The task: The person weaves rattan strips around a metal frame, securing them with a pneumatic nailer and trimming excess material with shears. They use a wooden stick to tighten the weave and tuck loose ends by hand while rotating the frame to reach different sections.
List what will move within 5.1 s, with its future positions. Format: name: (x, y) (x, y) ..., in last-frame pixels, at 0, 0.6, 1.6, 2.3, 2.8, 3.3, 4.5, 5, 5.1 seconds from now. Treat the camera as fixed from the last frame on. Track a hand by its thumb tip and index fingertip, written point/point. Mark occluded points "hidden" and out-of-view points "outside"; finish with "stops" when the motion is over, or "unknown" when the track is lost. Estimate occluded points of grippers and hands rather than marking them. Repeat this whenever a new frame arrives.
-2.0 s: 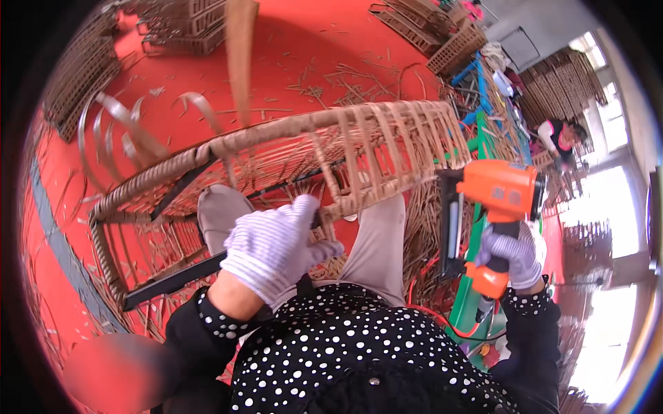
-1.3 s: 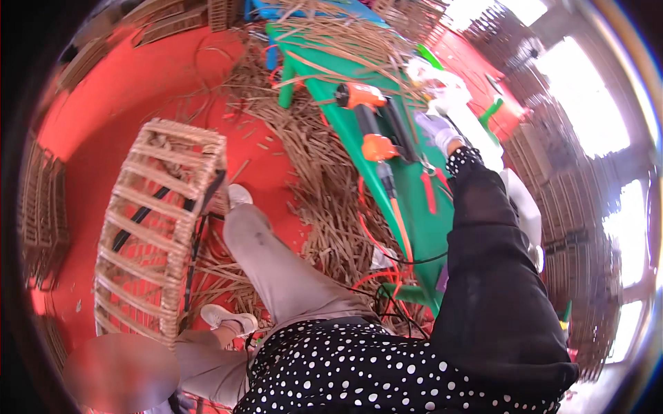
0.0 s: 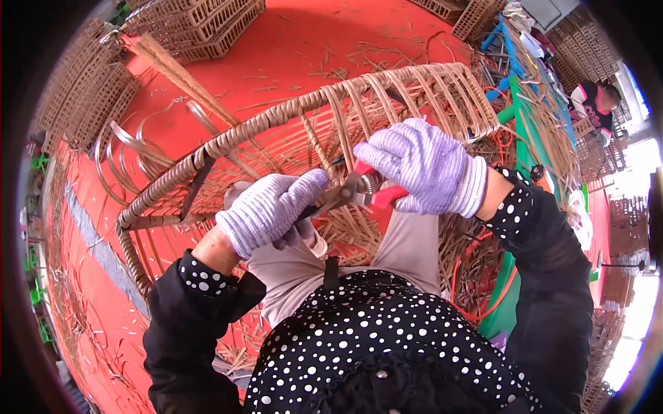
woven rattan basket on black metal frame: (295, 155) (326, 136) (316, 140) (321, 151) (323, 145) (320, 149) (317, 155) (308, 149) (310, 148)
red-handled shears: (363, 190) (469, 174) (538, 269) stops
tan rattan strip: (186, 85) (230, 39) (305, 221) (325, 218) (331, 214) (322, 216) (306, 191) (300, 190) (305, 189)
left hand: (316, 173)/(312, 213) (264, 78)/(257, 84) (261, 124)/(256, 100) (264, 132)/(279, 118) (275, 108)/(292, 99) (271, 123)/(282, 111) (297, 236)/(304, 218) (294, 215)/(301, 204) (295, 231)/(301, 215)
right hand: (398, 201)/(363, 154) (466, 194)/(482, 155) (305, 244)/(322, 263) (343, 275)/(359, 289) (342, 277)/(359, 287) (339, 263)/(342, 265) (310, 246)/(309, 250) (312, 185)/(295, 180) (316, 224)/(307, 230)

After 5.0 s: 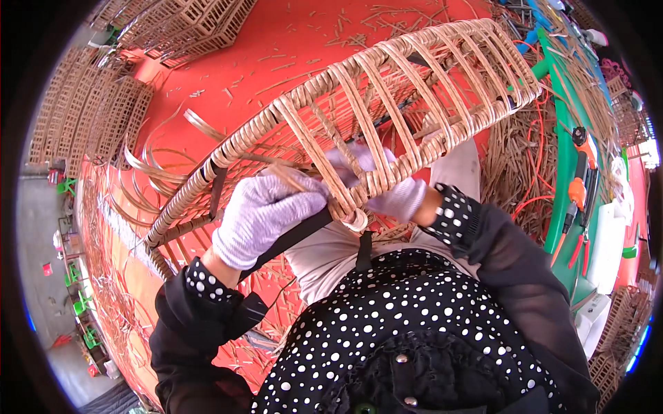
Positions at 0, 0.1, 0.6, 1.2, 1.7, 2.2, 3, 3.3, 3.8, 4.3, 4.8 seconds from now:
woven rattan basket on black metal frame: (326, 129) (327, 128) (325, 136) (314, 138) (313, 137) (317, 138) (279, 139) (259, 109) (245, 87) (259, 118) (276, 117)
tan rattan strip: (323, 176) (327, 175) (332, 178) (310, 175) (307, 185) (294, 190) (302, 173) (281, 112) (283, 131) (285, 148) (302, 160)
left hand: (319, 205)/(326, 192) (321, 222)/(326, 203) (325, 239)/(327, 205) (322, 183)/(320, 197) (298, 166)/(318, 181) (310, 191)/(309, 186) (310, 228)/(312, 213) (236, 149)/(235, 146) (223, 139)/(236, 135) (254, 152)/(263, 141) (283, 198)/(280, 159)
right hand: (337, 167)/(319, 162) (345, 211)/(337, 215) (337, 244)/(336, 242) (323, 175)/(348, 183) (350, 207)/(344, 166) (341, 197)/(313, 177) (306, 180)/(311, 149) (311, 156)/(310, 131) (313, 144)/(310, 118) (309, 157)/(301, 133) (317, 172)/(294, 140)

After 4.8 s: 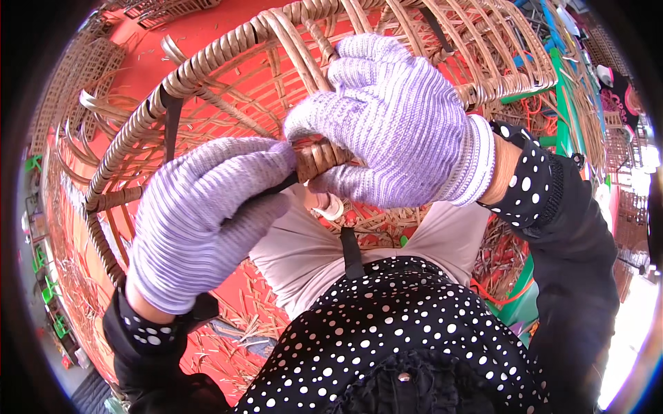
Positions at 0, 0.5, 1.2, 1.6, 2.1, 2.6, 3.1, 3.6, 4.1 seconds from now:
woven rattan basket on black metal frame: (280, 93) (344, 101) (358, 59) (338, 46) (326, 45) (326, 54) (308, 63) (298, 84) (281, 130)
tan rattan strip: (311, 160) (316, 139) hidden hidden hidden hidden hidden hidden hidden
left hand: (278, 211)/(280, 156) (296, 194)/(300, 172) (227, 112)/(223, 84) (220, 85)/(215, 62) (192, 97)/(186, 76) (146, 110)/(147, 105) (136, 100)/(139, 86) unknown
right hand: (327, 177)/(303, 130) (535, 102)/(532, 45) (530, 227)/(531, 222) (502, 226)/(499, 221) (498, 226)/(499, 221) (518, 208)/(516, 198) (514, 206)/(513, 196) (553, 173)/(549, 155) (363, 80)/(329, 47)

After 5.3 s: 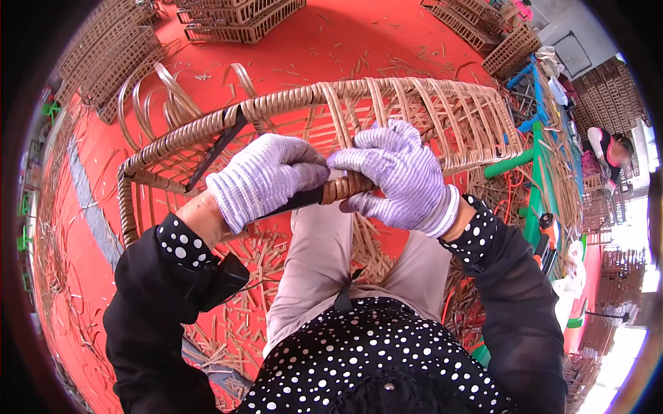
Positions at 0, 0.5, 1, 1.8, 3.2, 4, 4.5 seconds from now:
woven rattan basket on black metal frame: (311, 129) (313, 136) (302, 131) (335, 143) (312, 167) (246, 163) (255, 144)
tan rattan strip: (331, 190) (321, 208) (323, 167) (319, 179) (358, 212) (361, 170) (371, 158)
left hand: (319, 177)/(315, 177) (320, 210)/(325, 185) (330, 154)/(326, 156) (326, 147)/(329, 167) (366, 229)/(363, 224) (371, 230)/(370, 221) (361, 220)/(367, 216)
right hand: (346, 210)/(334, 160) (349, 216)/(342, 165) (358, 224)/(348, 166) (350, 223)/(346, 183) (356, 231)/(348, 204) (344, 194)/(346, 163) (347, 172)/(358, 151)

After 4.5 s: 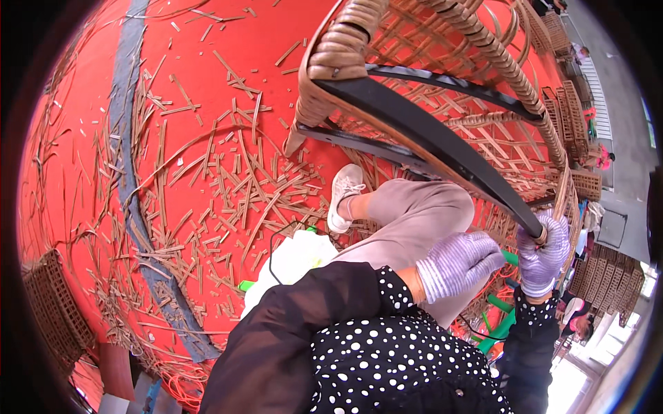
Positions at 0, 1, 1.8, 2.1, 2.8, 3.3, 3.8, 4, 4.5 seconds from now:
woven rattan basket on black metal frame: (451, 114) (530, 175) (532, 209) (534, 215) (520, 211) (508, 197) (509, 195) (511, 197) (526, 204)
orange pneumatic nailer: (515, 341) (515, 341) (515, 341) (504, 342) (575, 326) (560, 312) (559, 314) (561, 313) (571, 311)
tan rattan strip: (542, 236) (511, 229) hidden hidden (504, 259) (509, 263) (509, 260) (511, 261) (520, 268)
left hand: (496, 264)/(494, 260) (515, 218)/(520, 216) (485, 225)/(491, 227) (499, 244)/(506, 246) (479, 280)/(502, 282) (487, 287)/(505, 288) (486, 291)/(506, 290) (490, 292)/(510, 291) (494, 290)/(544, 240)
right hand: (517, 224)/(535, 220) (498, 227)/(519, 221) (542, 282)/(562, 276) (505, 332)/(517, 332) (557, 346)/(558, 335) (548, 294)/(526, 285) (541, 302)/(521, 292) (553, 307)/(535, 298) (562, 303)/(544, 294)

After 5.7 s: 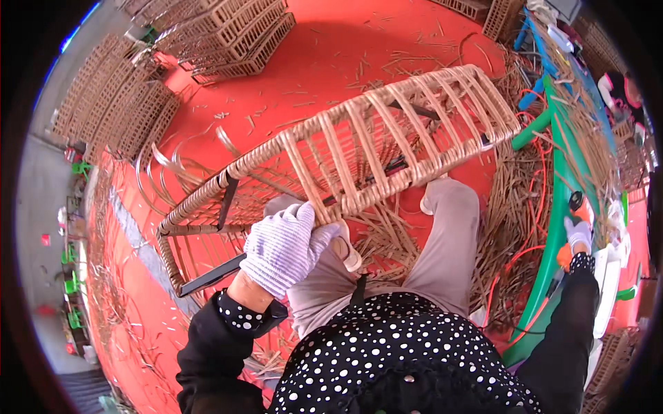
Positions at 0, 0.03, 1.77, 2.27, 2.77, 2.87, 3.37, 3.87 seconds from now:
woven rattan basket on black metal frame: (337, 166) (338, 164) hidden hidden (329, 145) (331, 140) (344, 128) (361, 123)
orange pneumatic nailer: (578, 223) (578, 225) (574, 239) stops
right hand: (567, 222)/(579, 223) (567, 221)/(580, 223) (405, 315)/(407, 312) (395, 337)/(392, 335) (395, 311)/(393, 309) (395, 309)/(394, 308) (380, 275)/(387, 275) (435, 286)/(442, 281)

